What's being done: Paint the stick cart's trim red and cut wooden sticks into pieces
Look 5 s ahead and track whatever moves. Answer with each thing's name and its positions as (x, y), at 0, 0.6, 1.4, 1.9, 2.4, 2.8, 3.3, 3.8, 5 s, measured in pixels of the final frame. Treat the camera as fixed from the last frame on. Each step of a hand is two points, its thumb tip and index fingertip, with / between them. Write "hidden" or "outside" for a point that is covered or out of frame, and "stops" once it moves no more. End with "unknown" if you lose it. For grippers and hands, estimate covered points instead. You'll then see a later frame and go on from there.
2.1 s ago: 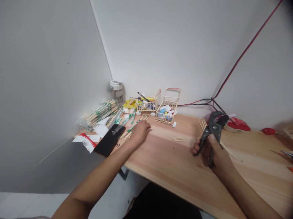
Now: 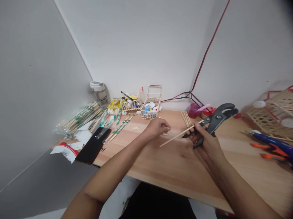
black cutting shears: (214, 122) (217, 122) (218, 123) (212, 121) (219, 120) (206, 121) (185, 126) (184, 127) (184, 129)
long wooden stick: (181, 133) (184, 133) (187, 134) (185, 136) (180, 131) (163, 120) stops
short wooden stick piece: hidden (165, 133) (167, 141) (173, 147) (167, 134) (151, 119) (169, 132) (167, 130) (166, 132)
left hand: (170, 130)/(170, 132) (161, 131)/(163, 132) (173, 140)/(170, 142) (178, 148)/(176, 148) (170, 138)/(169, 140) (154, 118)/(154, 119) (171, 128)/(168, 130) (171, 128)/(167, 130) (171, 132)/(169, 134)
right hand: (194, 123)/(195, 127) (197, 123)/(197, 125) (198, 122)/(200, 126) (193, 123)/(195, 127) (196, 123)/(198, 125) (187, 126)/(188, 128) (172, 134)/(173, 140) (170, 136)/(171, 142) (170, 137)/(171, 143)

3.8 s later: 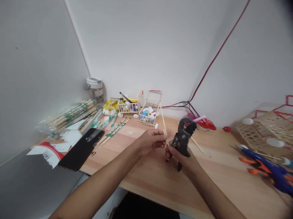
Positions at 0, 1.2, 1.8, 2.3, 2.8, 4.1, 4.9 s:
black cutting shears: (183, 137) (183, 139) (182, 140) (182, 141) (189, 134) (188, 135) (190, 133)
long wooden stick: (164, 125) (162, 127) (162, 127) (163, 127) (173, 128) (178, 138) (181, 133)
short wooden stick piece: (166, 139) (165, 141) (165, 141) (165, 140) (170, 147) (173, 152) (176, 147)
left hand: (171, 138)/(166, 139) (170, 142)/(167, 143) (171, 143)/(169, 144) (171, 144)/(168, 145) (172, 152)/(170, 154) (178, 154)/(176, 159) (180, 157)/(179, 157)
right hand: (168, 146)/(168, 152) (167, 146)/(168, 152) (167, 147)/(168, 150) (167, 148)/(168, 148) (174, 143)/(174, 144) (173, 142)/(176, 151) (175, 141)/(177, 150)

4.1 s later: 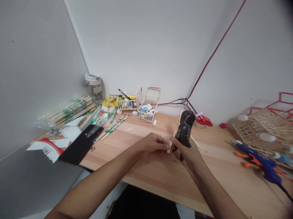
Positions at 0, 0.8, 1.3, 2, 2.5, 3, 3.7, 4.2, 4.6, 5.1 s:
black cutting shears: (185, 130) (187, 129) (193, 129) (190, 128) (187, 129) (182, 128) (160, 138) (148, 138) (144, 137) (136, 139)
long wooden stick: (175, 133) (178, 129) (181, 130) (179, 132) (177, 133) (172, 128) (148, 114) (143, 119) (138, 123) (134, 121)
short wooden stick piece: (170, 147) (173, 142) (176, 141) (172, 142) (171, 143) (165, 135) (140, 130) (134, 133) (130, 134) (126, 136)
left hand: (175, 148)/(173, 152) (177, 150)/(176, 151) (175, 148)/(175, 153) (173, 145)/(177, 148) (175, 144)/(174, 149) (168, 139)/(164, 145) (140, 134)/(139, 142) (134, 137)/(134, 145) (129, 138)/(127, 147) (121, 139)/(123, 145)
right hand: (171, 137)/(173, 146) (172, 136)/(175, 144) (177, 133)/(180, 139) (175, 134)/(177, 142) (173, 135)/(174, 143) (171, 135)/(172, 140) (161, 142)/(157, 147) (148, 141)/(148, 150) (144, 142)/(146, 149) (134, 143)/(140, 152)

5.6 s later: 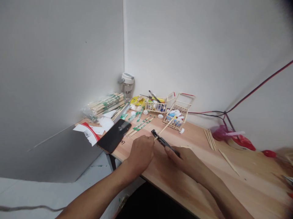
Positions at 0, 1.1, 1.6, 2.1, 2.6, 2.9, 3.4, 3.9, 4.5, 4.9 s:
black cutting shears: (164, 144) (161, 146) (160, 148) (163, 150) (166, 152) (165, 152) (165, 152) (164, 152) (162, 149) (161, 148)
short wooden stick piece: (156, 138) (153, 142) (152, 144) (153, 145) (156, 147) (155, 148) (154, 148) (154, 148) (151, 146) (151, 145)
left hand: (148, 144)/(151, 146) (145, 149)/(148, 149) (144, 152)/(148, 153) (145, 153)/(148, 154) (151, 152)/(153, 156) (151, 153)/(152, 156) (150, 153)/(151, 155) (150, 153)/(152, 155) (148, 150)/(149, 153) (148, 149)/(149, 153)
right hand: (165, 147)/(170, 161) (163, 150)/(170, 163) (163, 153)/(171, 166) (163, 156)/(171, 165) (168, 158)/(176, 169) (167, 159)/(175, 169) (166, 159)/(174, 168) (166, 159)/(174, 167) (164, 156)/(172, 164) (164, 155)/(170, 163)

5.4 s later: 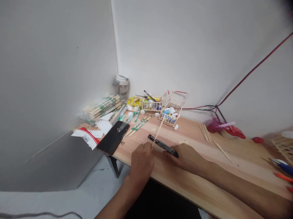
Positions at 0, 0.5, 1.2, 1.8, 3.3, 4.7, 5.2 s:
black cutting shears: (163, 146) (165, 146) (201, 132) (220, 132) (216, 132) (202, 134) (212, 133)
long wooden stick: (161, 125) (157, 129) (157, 129) (157, 129) (160, 123) (192, 136) (197, 136)
short wooden stick piece: (153, 144) (152, 144) hidden hidden hidden (193, 148) (197, 147)
left hand: (150, 148)/(152, 151) (149, 148)/(152, 151) (173, 142)/(171, 144) (182, 139)/(182, 140) (158, 133)/(154, 133) (198, 153)/(195, 151) (200, 161)/(200, 155)
right hand: (166, 152)/(173, 160) (167, 153)/(175, 159) (197, 133)/(193, 143) (214, 132)/(206, 139) (210, 133)/(204, 139) (193, 142)/(191, 144) (198, 138)/(200, 147)

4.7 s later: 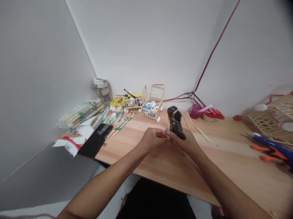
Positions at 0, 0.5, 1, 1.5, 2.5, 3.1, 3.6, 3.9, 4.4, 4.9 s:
black cutting shears: (176, 123) (182, 120) (185, 119) (183, 120) (180, 121) (178, 122) (165, 132) (158, 133) stops
long wooden stick: (169, 126) (174, 125) (174, 126) (173, 128) (172, 128) (169, 127) (147, 117) (152, 118) (149, 121) (149, 122)
short wooden stick piece: (168, 137) (171, 136) (171, 135) (170, 137) (169, 138) (166, 133) (142, 125) (144, 131) (142, 132) (142, 132)
left hand: (171, 141)/(169, 141) (174, 149)/(175, 143) (170, 142)/(173, 143) (172, 143)/(174, 144) (172, 134)/(173, 142) (173, 137)/(171, 143) (146, 129)/(146, 134) (148, 135)/(149, 140) (146, 137)/(146, 142) (146, 137)/(146, 142)
right hand: (168, 132)/(169, 134) (171, 128)/(175, 136) (172, 127)/(174, 134) (171, 127)/(174, 136) (169, 129)/(173, 136) (169, 130)/(172, 137) (169, 139)/(168, 142) (161, 138)/(161, 144) (160, 138)/(159, 145) (159, 138)/(160, 145)

